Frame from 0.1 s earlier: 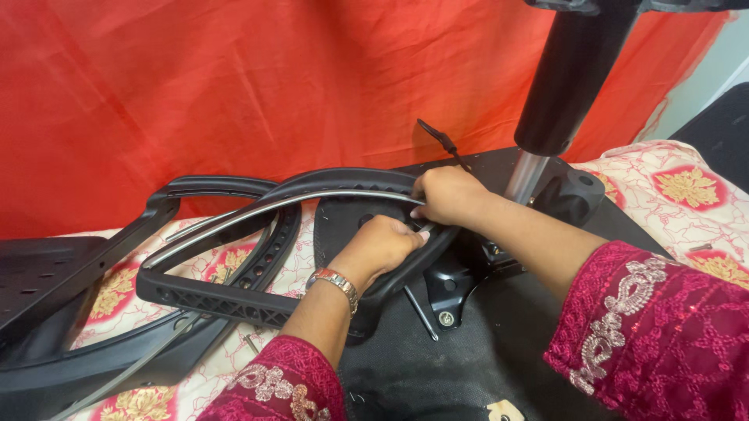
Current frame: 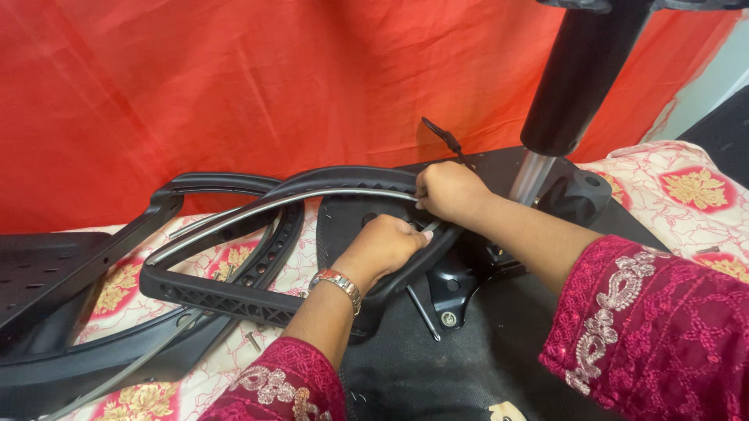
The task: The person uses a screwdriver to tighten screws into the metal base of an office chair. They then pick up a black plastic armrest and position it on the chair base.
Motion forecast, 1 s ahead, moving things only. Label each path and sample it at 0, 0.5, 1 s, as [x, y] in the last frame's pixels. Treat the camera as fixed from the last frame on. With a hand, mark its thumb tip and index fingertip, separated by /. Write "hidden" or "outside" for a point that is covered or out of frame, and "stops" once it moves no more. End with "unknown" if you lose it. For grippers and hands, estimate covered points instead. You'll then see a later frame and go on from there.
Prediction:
left hand: [430, 237]/[421, 251] [428, 241]/[416, 251] [421, 239]/[405, 242]
right hand: [419, 208]/[420, 198] [417, 211]/[419, 205] [419, 225]/[423, 221]

